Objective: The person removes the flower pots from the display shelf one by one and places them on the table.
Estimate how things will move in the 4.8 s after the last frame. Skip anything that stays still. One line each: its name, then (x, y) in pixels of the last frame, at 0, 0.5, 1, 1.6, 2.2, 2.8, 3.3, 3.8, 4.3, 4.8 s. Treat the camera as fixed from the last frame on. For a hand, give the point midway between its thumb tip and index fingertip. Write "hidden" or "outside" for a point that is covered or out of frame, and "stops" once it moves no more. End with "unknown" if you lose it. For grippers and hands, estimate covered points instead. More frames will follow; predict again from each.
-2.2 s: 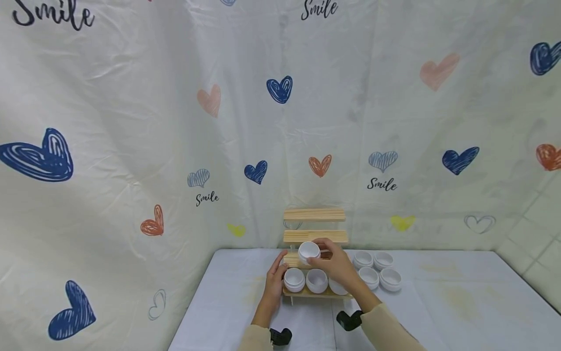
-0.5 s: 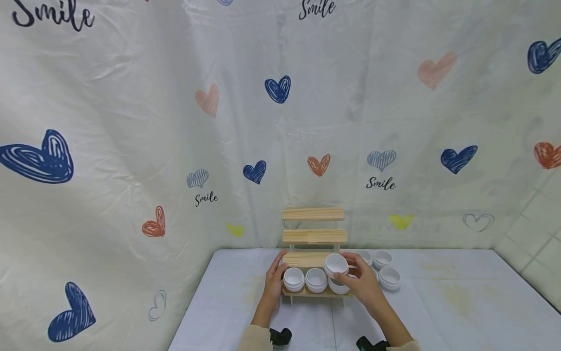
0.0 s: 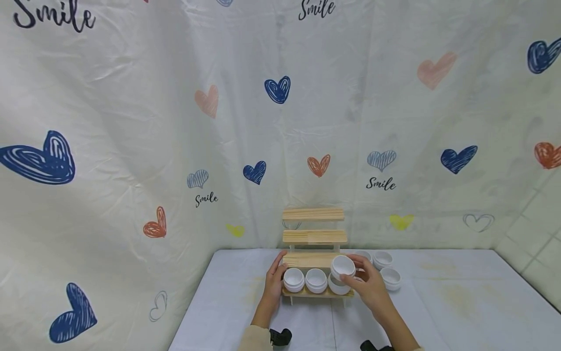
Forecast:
small white flower pot: (343, 267) (351, 270) (362, 272) (367, 278) (369, 283) (371, 287) (371, 291) stops
right hand: (351, 266) (359, 269) (369, 271) (377, 276) (378, 281) (380, 286) (381, 290) (381, 293) stops

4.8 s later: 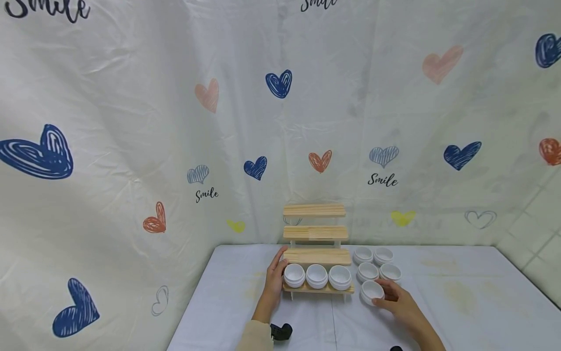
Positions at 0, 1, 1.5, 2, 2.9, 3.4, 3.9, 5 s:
right hand: (381, 291) (383, 291) (386, 286) (370, 277) (349, 276) stops

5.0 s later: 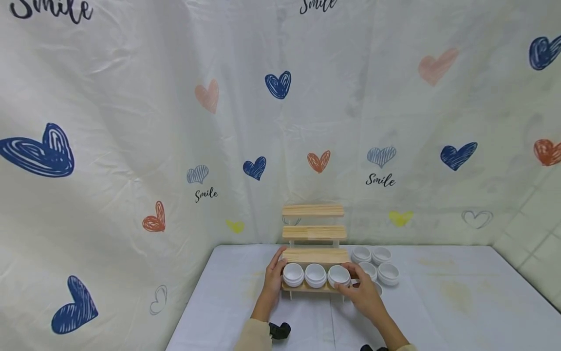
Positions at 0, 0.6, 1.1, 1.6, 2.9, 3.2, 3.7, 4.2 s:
small white flower pot: (338, 277) (339, 279) (339, 279) (341, 282) (352, 290) (356, 289) (370, 287) (383, 284)
right hand: (346, 275) (346, 277) (346, 277) (347, 280) (358, 288) (363, 288) (377, 284) (390, 283)

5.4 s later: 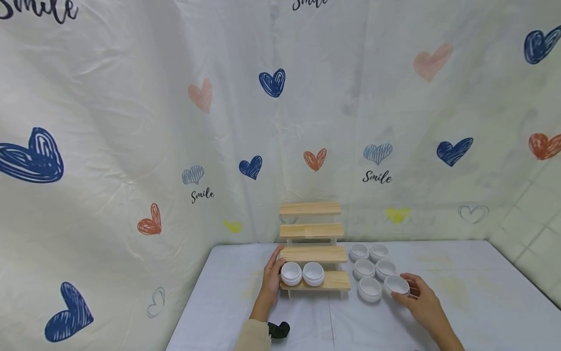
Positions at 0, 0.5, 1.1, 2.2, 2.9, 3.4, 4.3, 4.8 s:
right hand: (404, 284) (403, 288) (403, 288) (402, 287) (409, 279) (394, 274) (349, 278) (331, 276)

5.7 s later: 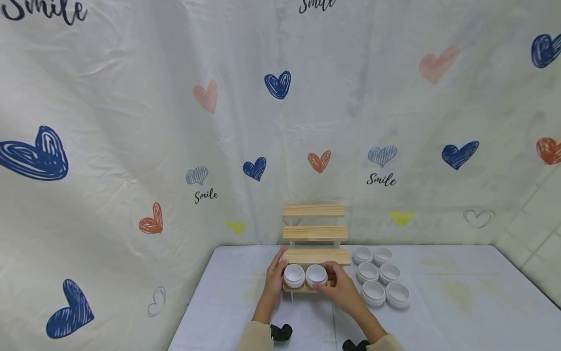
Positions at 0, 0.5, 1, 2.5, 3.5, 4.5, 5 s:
small white flower pot: (316, 277) (316, 277) (316, 277) (323, 277) (332, 284) (349, 293) (356, 299)
right hand: (324, 276) (324, 276) (324, 276) (330, 277) (339, 284) (357, 293) (364, 299)

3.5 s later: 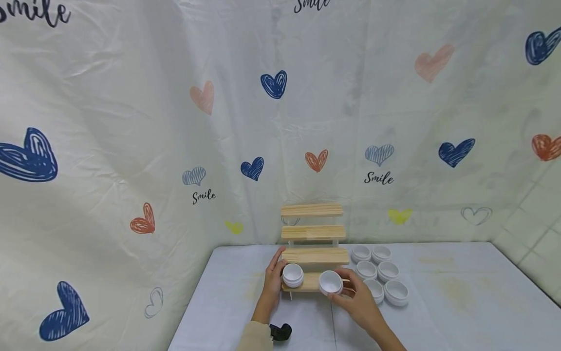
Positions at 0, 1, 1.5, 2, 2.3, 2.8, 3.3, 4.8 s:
small white flower pot: (330, 283) (347, 292) (354, 298) (362, 304) (367, 307) (375, 313) (377, 315) (379, 315)
right hand: (338, 284) (355, 292) (363, 298) (371, 305) (376, 308) (383, 313) (387, 315) (389, 315)

